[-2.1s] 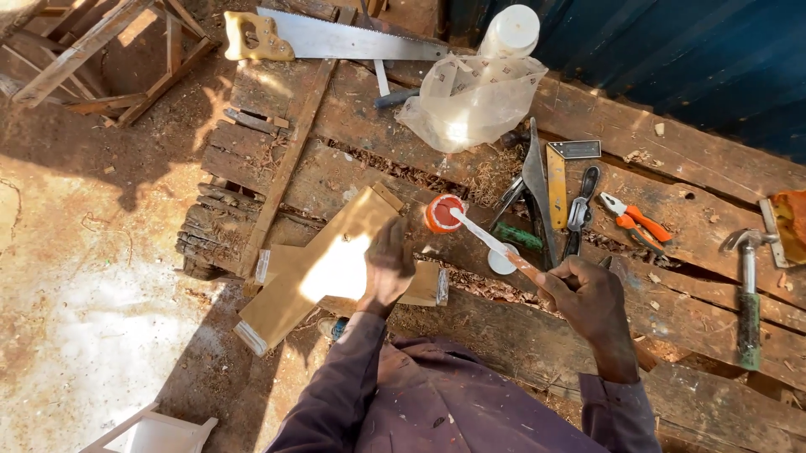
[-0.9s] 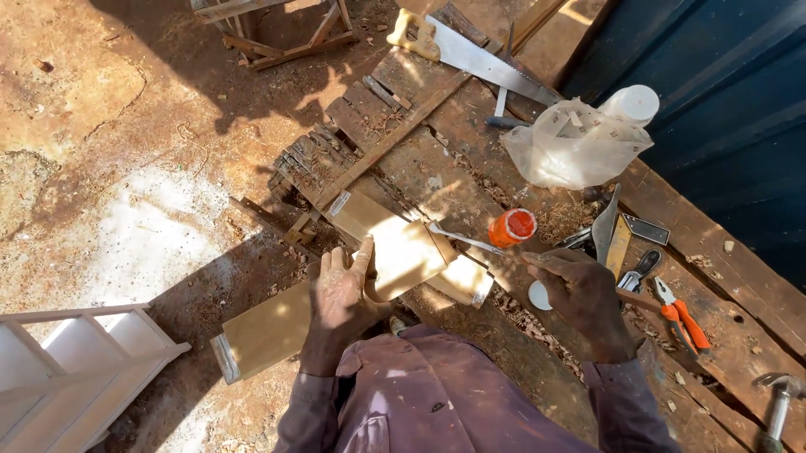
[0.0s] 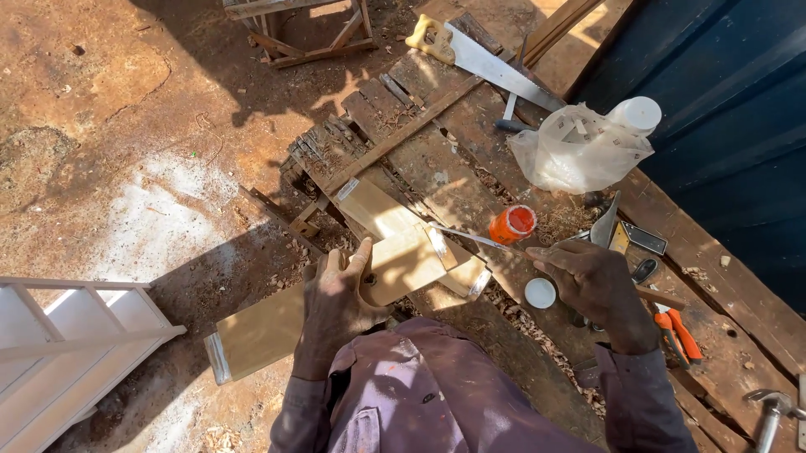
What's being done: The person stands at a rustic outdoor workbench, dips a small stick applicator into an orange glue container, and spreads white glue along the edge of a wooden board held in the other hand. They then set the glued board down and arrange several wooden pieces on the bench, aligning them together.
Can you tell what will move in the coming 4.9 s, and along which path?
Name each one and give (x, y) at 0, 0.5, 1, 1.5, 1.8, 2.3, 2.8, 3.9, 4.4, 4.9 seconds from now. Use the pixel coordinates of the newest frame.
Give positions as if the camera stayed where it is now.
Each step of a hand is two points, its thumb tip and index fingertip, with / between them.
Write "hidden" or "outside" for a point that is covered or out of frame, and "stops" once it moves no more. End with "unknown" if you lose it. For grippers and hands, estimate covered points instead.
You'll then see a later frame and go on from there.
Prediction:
light wooden board: (330, 302) (329, 306) (333, 299) (334, 301) (329, 302) (333, 302) (328, 302) (327, 342) (333, 341) (340, 345)
wooden-handled glue applicator: (544, 260) (551, 267) (547, 277) (546, 277) (553, 286) (550, 270) (555, 292) (462, 279) (458, 284) (470, 299)
left hand: (393, 313)/(362, 240) (371, 304)/(373, 248) (402, 312)/(380, 249) (383, 318)/(366, 248) (385, 318)/(360, 247) (390, 320)/(369, 248) (383, 316)/(365, 245) (323, 299)/(345, 300) (331, 311)/(333, 322) (322, 317)/(326, 324)
right hand: (541, 265)/(528, 248) (553, 275)/(543, 272) (553, 283)/(538, 275) (555, 281)/(537, 273) (556, 289)/(540, 282) (540, 273)/(530, 269) (549, 294)/(535, 290) (453, 281)/(447, 271) (457, 294)/(461, 293) (465, 301)/(460, 298)

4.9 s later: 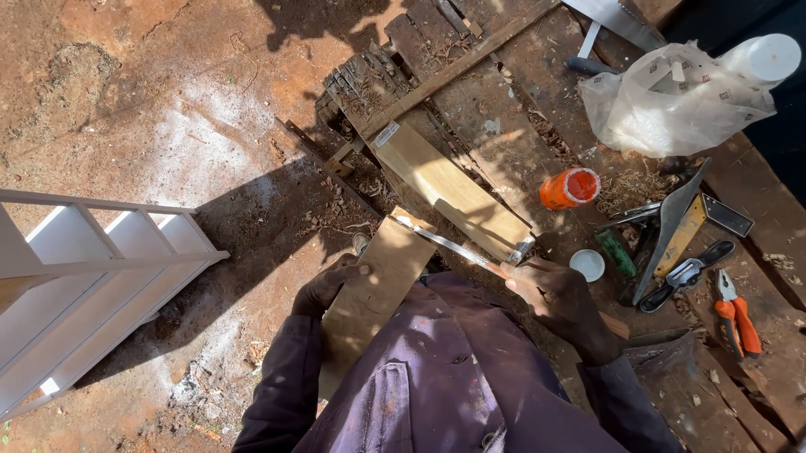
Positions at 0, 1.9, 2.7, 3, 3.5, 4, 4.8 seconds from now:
light wooden board: (369, 297) (383, 281) (381, 278) (376, 278) (378, 266) (370, 276) (374, 275)
wooden-handled glue applicator: (510, 276) (653, 204) (639, 241) (652, 254) (613, 258) (554, 257) (570, 258)
left hand: (352, 268)/(356, 275) (408, 254)/(405, 244) (393, 253)/(399, 237) (386, 251)/(393, 234) (398, 234)/(407, 241) (388, 237)/(382, 250) (396, 231)/(388, 254)
right hand: (504, 277)/(499, 272) (612, 200)/(609, 212) (619, 221)/(619, 230) (642, 239)/(645, 252) (609, 265)/(609, 250) (548, 260)/(540, 251) (564, 259)/(558, 260)

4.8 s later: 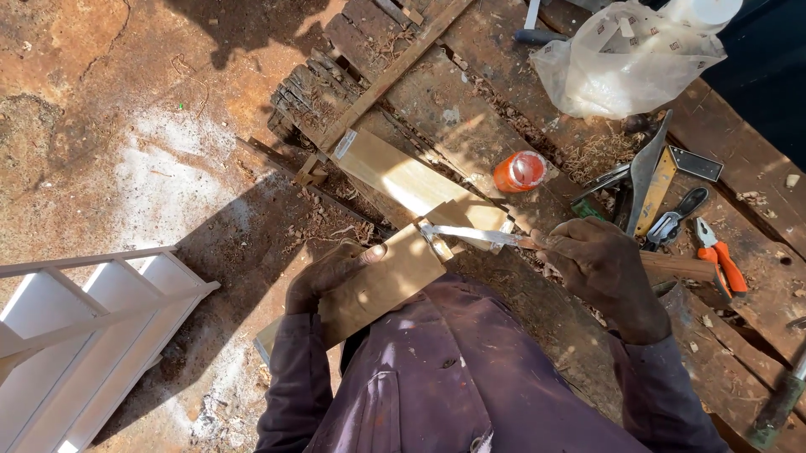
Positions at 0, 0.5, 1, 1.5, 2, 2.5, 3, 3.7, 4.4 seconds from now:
light wooden board: (359, 293) (357, 295) (361, 278) (342, 275) (338, 276) (339, 279) (333, 280) (339, 281) (341, 281)
wooden-handled glue applicator: (548, 247) (551, 260) (525, 259) (484, 268) (499, 267) (492, 287) (490, 276) (489, 267) (470, 269)
left hand: (372, 245)/(370, 268) (378, 252)/(377, 270) (354, 252)/(356, 264) (325, 247)/(322, 282) (322, 249)/(315, 284) (314, 263)/(305, 290) (309, 263)/(317, 271) (320, 253)/(317, 281) (323, 254)/(320, 282)
right hand: (541, 249)/(537, 250) (530, 257)/(532, 261) (527, 264)/(513, 265) (488, 276)/(479, 270) (506, 267)/(491, 269) (502, 279)/(478, 285) (495, 274)/(483, 261) (475, 269)/(469, 263) (462, 274)/(456, 264)

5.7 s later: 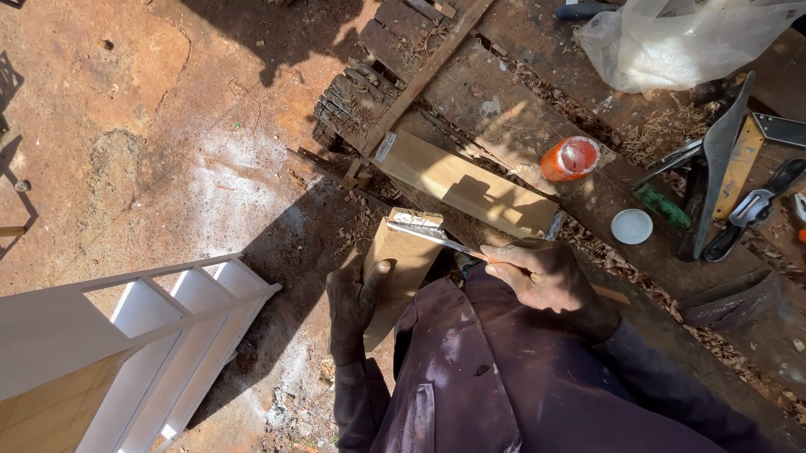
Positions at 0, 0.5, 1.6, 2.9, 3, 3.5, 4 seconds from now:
light wooden board: (393, 277) (392, 273) (397, 295) stops
wooden-handled glue applicator: (504, 262) (504, 260) (537, 249) (548, 250) (532, 255) (550, 241) (556, 239)
left hand: (388, 264)/(379, 270) (395, 266)/(372, 273) (386, 262)/(381, 291) (388, 263)/(383, 292) (389, 263)/(385, 292) (391, 262)/(386, 295) (391, 263)/(384, 299)
right hand: (489, 266)/(485, 257) (493, 266)/(488, 257) (526, 248)/(522, 242) (543, 239)/(545, 258) (529, 246)/(536, 259) (536, 235)/(545, 249) (538, 233)/(549, 246)

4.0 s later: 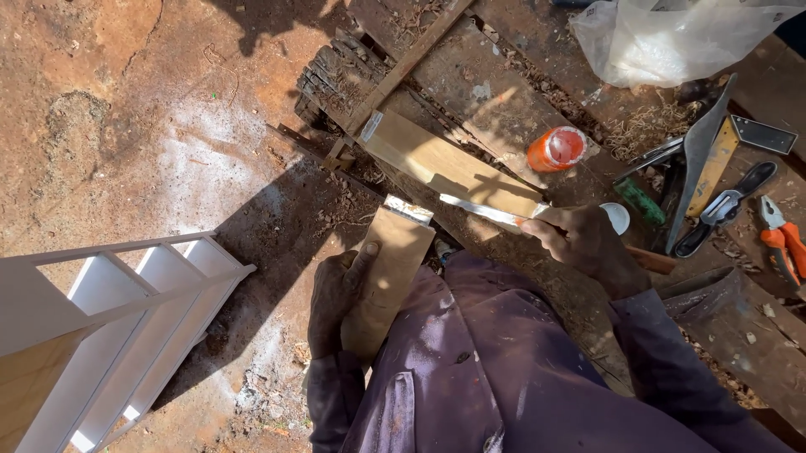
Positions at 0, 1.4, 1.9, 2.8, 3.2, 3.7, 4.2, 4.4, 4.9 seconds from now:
light wooden board: (383, 282) (382, 278) (386, 293) (377, 300) (384, 295) (381, 295) (384, 292) (386, 289) (378, 291)
wooden-handled glue applicator: (542, 228) (536, 224) (514, 227) (647, 174) (648, 152) (597, 165) (579, 171) stops
white round lid: (613, 218) (613, 218) (613, 218) (613, 218) (613, 218) (613, 218) (613, 219) (611, 218) (624, 163)
left hand: (374, 244)/(365, 282) (373, 241)/(367, 276) (379, 254)/(376, 282) (378, 266)/(348, 291) (384, 263)/(356, 290) (375, 262)/(350, 288) (384, 255)/(361, 283) (387, 253)/(359, 279) (380, 258)/(350, 282)
right hand: (524, 221)/(533, 234) (537, 223)/(547, 259) (507, 223)/(534, 238) (626, 183)/(627, 209) (629, 159)/(624, 164) (590, 168)/(583, 172) (600, 219)/(629, 227) (592, 222)/(630, 221) (608, 186)/(641, 149)

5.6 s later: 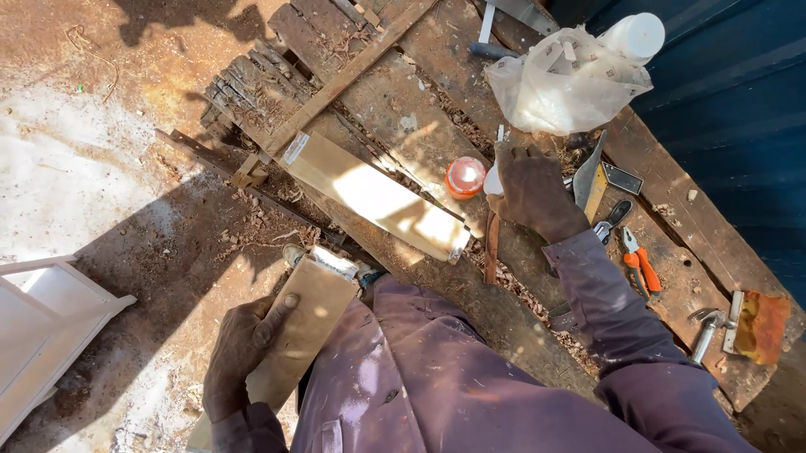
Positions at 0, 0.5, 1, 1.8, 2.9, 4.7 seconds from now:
light wooden board: (287, 349) (287, 341) (283, 341) (293, 323) (265, 319) (302, 301)
orange glue container: (463, 177) (463, 177) (472, 184) (474, 187) (454, 172) (644, 224)
white round lid: (495, 180) (477, 182) (481, 182) (482, 178) (464, 178) (686, 225)
left hand: (294, 298)/(267, 332) (296, 295)/(260, 327) (290, 294)/(281, 323) (305, 282)/(292, 311) (255, 302)/(252, 315) (311, 274)/(314, 276)
right hand: (489, 201)/(504, 150) (488, 196)/(474, 147) (468, 203)/(485, 158) (474, 199)/(482, 163) (439, 180)/(472, 165) (651, 220)/(710, 202)

